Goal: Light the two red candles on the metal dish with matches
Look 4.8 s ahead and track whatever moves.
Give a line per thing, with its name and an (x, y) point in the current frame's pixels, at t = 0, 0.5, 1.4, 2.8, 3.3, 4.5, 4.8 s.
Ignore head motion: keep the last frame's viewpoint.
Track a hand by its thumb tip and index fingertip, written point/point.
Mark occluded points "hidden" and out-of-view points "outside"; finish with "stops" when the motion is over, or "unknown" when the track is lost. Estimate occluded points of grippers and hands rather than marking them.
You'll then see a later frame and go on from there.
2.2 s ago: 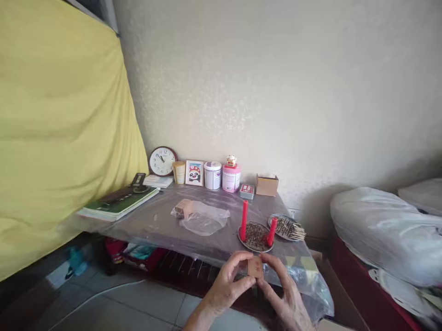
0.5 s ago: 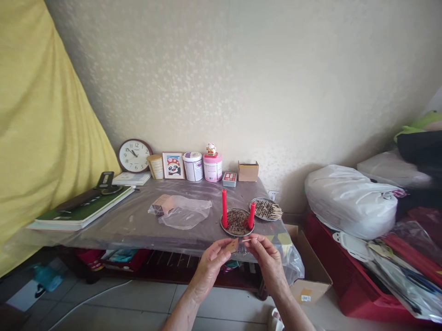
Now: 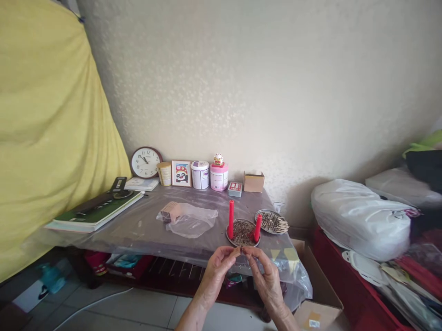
small brown matchbox: (236, 252) (232, 251) (250, 260) (235, 302) (236, 298) (243, 285) (239, 290)
left hand: (235, 256)/(237, 251) (230, 252)/(232, 251) (246, 262)/(247, 262) (234, 309)/(233, 294) (234, 307)/(235, 293) (236, 294)/(240, 284) (235, 291)/(237, 286)
right hand: (249, 258)/(245, 253) (242, 258)/(237, 252) (262, 268)/(257, 262) (251, 314)/(248, 303) (255, 316)/(250, 306) (259, 290)/(251, 288) (274, 275)/(270, 271)

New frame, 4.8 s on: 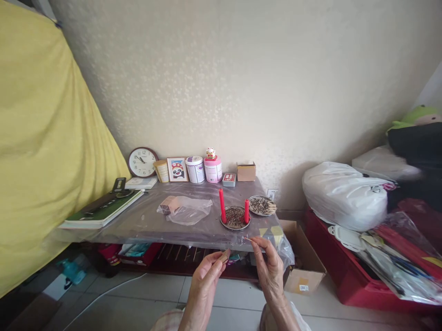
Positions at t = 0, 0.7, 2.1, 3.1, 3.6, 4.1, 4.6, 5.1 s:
small brown matchbox: (224, 257) (206, 252) (204, 254) (201, 255) stops
wooden matchstick: (247, 239) (251, 236) (243, 222) (227, 190) stops
left hand: (220, 257)/(224, 254) (202, 253)/(204, 251) (194, 257)/(198, 254) (191, 257)/(196, 255) stops
right hand: (255, 244)/(253, 242) (258, 240)/(256, 238) (249, 224)/(249, 225) (232, 190)/(232, 192) (231, 187)/(230, 190) stops

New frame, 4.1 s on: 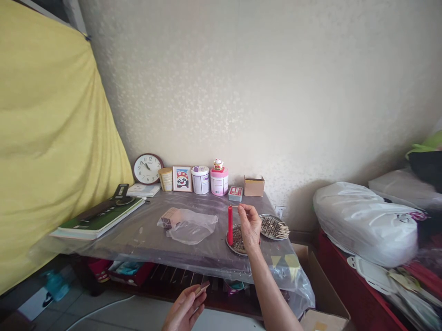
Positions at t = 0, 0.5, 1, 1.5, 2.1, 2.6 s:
wooden matchstick: (235, 206) (236, 206) (236, 205) (257, 204) (273, 220) (266, 222)
right hand: (241, 207)/(239, 208) (241, 207)/(239, 208) (241, 207)/(240, 208) (264, 208)/(265, 208) (279, 221)/(279, 223) (273, 222)/(272, 225)

